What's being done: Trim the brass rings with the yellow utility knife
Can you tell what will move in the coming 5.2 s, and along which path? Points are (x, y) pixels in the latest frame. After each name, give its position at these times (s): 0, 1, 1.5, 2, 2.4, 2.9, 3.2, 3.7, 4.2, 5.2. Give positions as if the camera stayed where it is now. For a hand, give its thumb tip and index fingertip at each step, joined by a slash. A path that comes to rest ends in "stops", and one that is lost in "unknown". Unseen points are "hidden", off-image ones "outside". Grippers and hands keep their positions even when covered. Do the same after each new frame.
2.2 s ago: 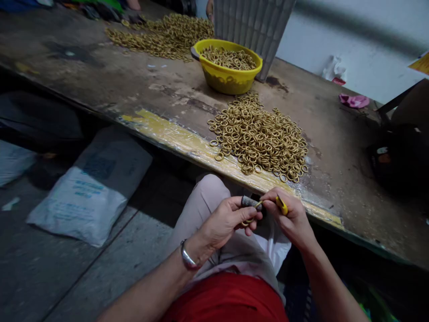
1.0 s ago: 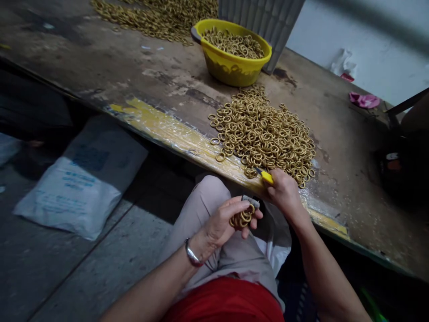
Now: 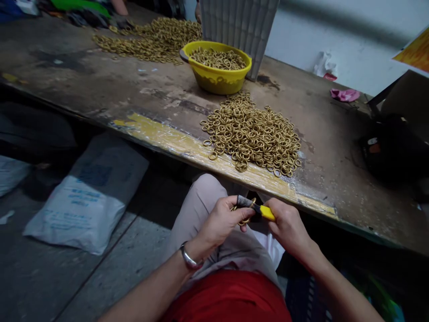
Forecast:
yellow utility knife: (266, 213) (277, 175) (289, 194) (277, 212) (298, 188) (292, 169) (293, 178) (282, 187) (281, 194) hidden
brass ring: hidden hidden (268, 199) (270, 202) (281, 222) hidden hidden hidden hidden hidden
cluster of brass rings: hidden hidden hidden hidden hidden hidden (275, 187) (261, 200) (260, 208) (260, 201)
left hand: (257, 210)/(252, 212) (268, 225)/(262, 214) (270, 198)/(267, 203) (271, 207)/(269, 212) (280, 228)/(274, 236) (264, 198)/(265, 206) (262, 189)/(258, 193) (265, 194)/(257, 198) (264, 195)/(259, 200) (263, 202)/(257, 203)
right hand: (268, 215)/(264, 216) (286, 181)/(281, 179) (274, 195)/(276, 205) (284, 217)/(274, 213) (302, 193)/(297, 193) (288, 172)/(287, 173) (277, 182)/(278, 182) (265, 193)/(264, 193) (265, 197)/(264, 202) unknown

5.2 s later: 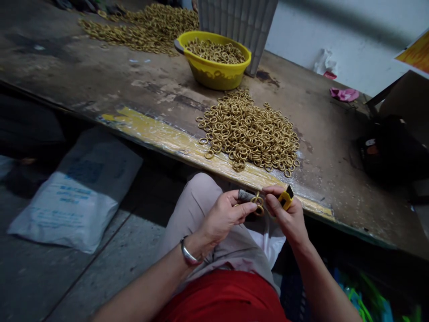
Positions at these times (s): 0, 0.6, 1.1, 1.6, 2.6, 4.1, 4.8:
yellow utility knife: hidden (267, 209) (266, 214) (264, 212) (278, 216) (263, 214) (282, 200)
cluster of brass rings: (257, 204) (256, 204) (252, 207) (251, 211) (252, 209) (253, 204) (238, 202)
left hand: (261, 206)/(254, 205) (259, 208)/(257, 205) (255, 208)/(251, 208) (254, 210)/(251, 208) (256, 214)/(252, 204) (257, 211)/(252, 213) (241, 205)/(241, 205)

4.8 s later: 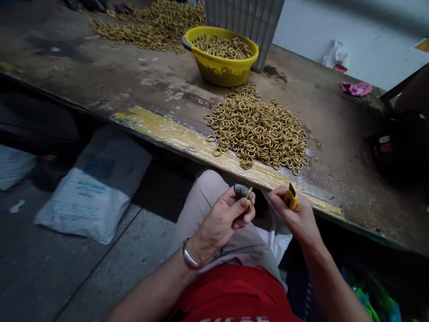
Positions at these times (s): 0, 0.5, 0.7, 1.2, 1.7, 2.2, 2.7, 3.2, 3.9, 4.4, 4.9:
yellow utility knife: (292, 198) (276, 214) (277, 215) (286, 211) (283, 215) (270, 216) (289, 184) (255, 163) (270, 198) (259, 204) (251, 163)
cluster of brass rings: (248, 199) (252, 204) (250, 205) (258, 208) (262, 213) (261, 205) (265, 224) hidden hidden hidden hidden
left hand: (251, 202)/(250, 202) (251, 201)/(252, 202) (252, 200)/(253, 202) (255, 201)/(257, 202) (264, 212)/(261, 218) (262, 212)/(263, 214) (264, 227)/(260, 236) (265, 213)/(259, 207) (254, 201)/(251, 203) (249, 205)/(251, 208) (244, 201)/(241, 201)
right hand: (274, 195)/(273, 202) (252, 216)/(250, 216) (257, 213)/(255, 220) (268, 209)/(265, 215) (269, 211)/(263, 214) (274, 217)/(263, 211) (288, 189)/(282, 189) (258, 167)/(254, 169) (261, 197)/(254, 197) (265, 204)/(256, 197) (256, 169)/(252, 167)

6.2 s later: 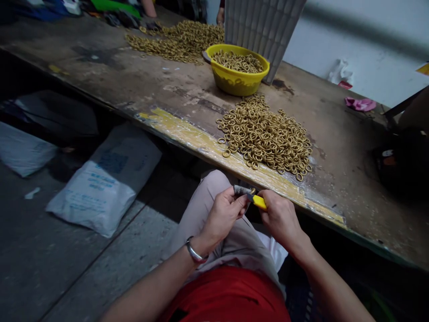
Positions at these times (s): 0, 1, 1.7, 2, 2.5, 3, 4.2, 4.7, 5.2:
yellow utility knife: (259, 202) (226, 157) (256, 179) (251, 199) (260, 178) (262, 171) (257, 204) (305, 180) (284, 184)
handful of brass rings: hidden hidden hidden (226, 200) (226, 196) (226, 193) (232, 197) (237, 199) (242, 200)
brass ring: hidden hidden hidden hidden hidden (249, 182) (248, 191) (260, 195) hidden
left hand: (253, 195)/(248, 198) (214, 180)/(214, 186) (238, 195)/(236, 199) (242, 196)/(239, 201) (240, 192)/(237, 200) (241, 190)/(240, 190) (250, 200)/(246, 203) (262, 197)/(254, 203) (258, 198)/(257, 196)
right hand: (265, 206)/(257, 201) (227, 162)/(228, 166) (242, 184)/(248, 194) (257, 202)/(253, 202) (270, 181)/(263, 178) (249, 174)/(256, 184) (258, 201)/(257, 204) (304, 181)/(303, 184) (272, 187)/(279, 197)

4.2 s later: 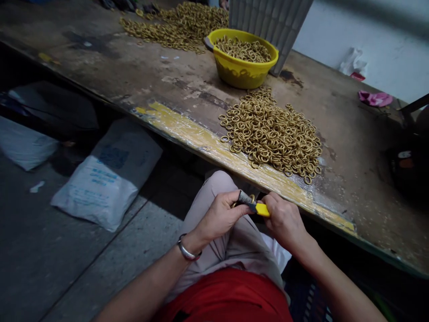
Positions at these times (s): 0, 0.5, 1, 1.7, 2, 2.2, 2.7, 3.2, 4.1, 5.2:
yellow utility knife: (261, 209) (313, 183) (293, 190) (278, 202) (266, 216) (266, 214) (279, 170) (267, 147) (271, 194) (267, 153)
handful of brass rings: (235, 205) (241, 206) (246, 206) (243, 210) (241, 212) (240, 213) (228, 209) (233, 201) hidden (229, 199)
brass ring: (253, 198) (266, 202) hidden hidden hidden hidden hidden hidden hidden hidden
brass ring: hidden hidden (276, 200) (257, 204) (260, 203) (260, 204) (247, 204) hidden hidden hidden
left hand: (255, 209)/(251, 212) (269, 206)/(260, 211) (263, 205)/(263, 203) (258, 209)/(253, 212) (259, 208)/(255, 213) (258, 209)/(252, 214) (247, 210)/(241, 214) (243, 185)/(243, 193) (256, 200)/(253, 202) (241, 183)/(242, 190)
right hand: (263, 207)/(262, 209) (311, 185)/(311, 187) (280, 194)/(286, 204) (264, 203)/(270, 213) (269, 216)/(266, 217) (268, 206)/(269, 211) (283, 175)/(278, 172) (271, 150)/(268, 150) (262, 194)/(255, 193) (269, 156)/(264, 154)

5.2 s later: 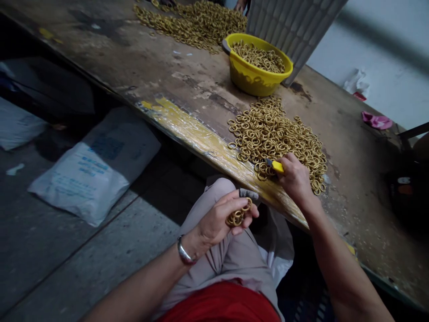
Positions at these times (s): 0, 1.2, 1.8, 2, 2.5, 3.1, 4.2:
yellow utility knife: (276, 166) (286, 190) (287, 195) (285, 210) (296, 235) (274, 237) (286, 191)
handful of brass rings: (238, 215) hidden (237, 221) (244, 232) (246, 257) (246, 242) (235, 224)
brass ring: hidden hidden (266, 203) (265, 223) (268, 237) (269, 234) hidden
left hand: (253, 200)/(251, 205) (264, 245)/(253, 250) (254, 205)/(247, 210) (263, 217)/(256, 218) (271, 242)/(263, 241) (270, 244)/(260, 247) (249, 207)/(249, 214)
right hand: (279, 169)/(274, 166) (291, 198)/(284, 197) (273, 199)/(277, 208) (268, 219)/(272, 225) (273, 240)/(273, 242) (277, 238)/(267, 233) (268, 193)/(268, 200)

